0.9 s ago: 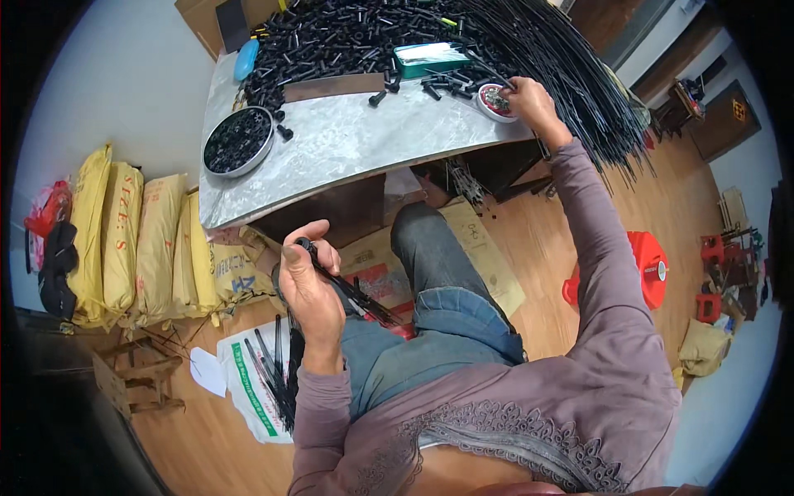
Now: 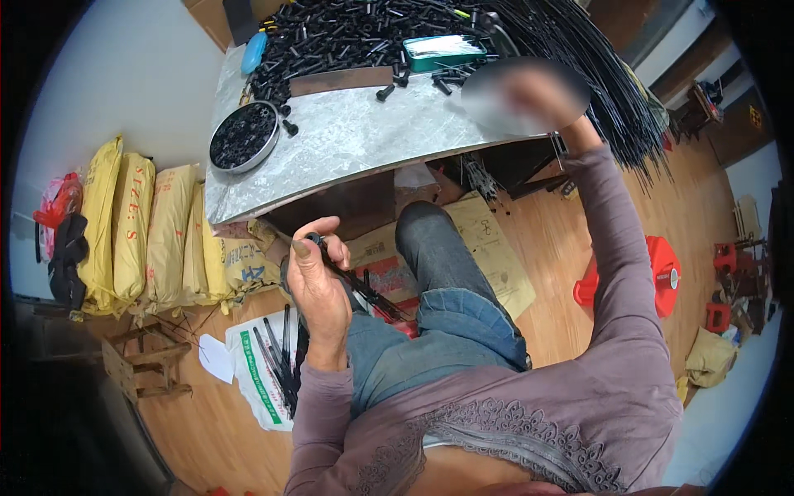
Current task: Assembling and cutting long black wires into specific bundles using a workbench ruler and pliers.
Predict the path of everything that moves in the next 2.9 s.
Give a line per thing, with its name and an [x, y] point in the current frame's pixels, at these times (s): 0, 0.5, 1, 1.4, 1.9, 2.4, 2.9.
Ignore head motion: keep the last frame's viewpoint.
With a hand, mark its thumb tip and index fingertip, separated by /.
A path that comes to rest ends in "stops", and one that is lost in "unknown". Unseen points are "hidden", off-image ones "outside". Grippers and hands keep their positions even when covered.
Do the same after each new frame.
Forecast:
black pliers with red handles: [505, 47] [335, 187] [324, 193] [326, 201] [329, 198] [331, 206] [313, 237]
bundle of long black wires with plastic cap: [359, 286] [361, 305] [360, 313] [364, 303] [360, 307] [360, 308] [358, 323]
left hand: [296, 238]/[335, 222] [293, 258]/[321, 227] [279, 273]/[303, 233] [284, 264]/[305, 228] [288, 263]/[312, 227] [296, 264]/[313, 230] [249, 257]/[306, 245]
right hand: [505, 78]/[507, 89] [324, 215]/[338, 238] [313, 223]/[316, 240] [313, 246]/[315, 249] [314, 246]/[318, 249] [318, 251]/[318, 248] [333, 288]/[310, 268]

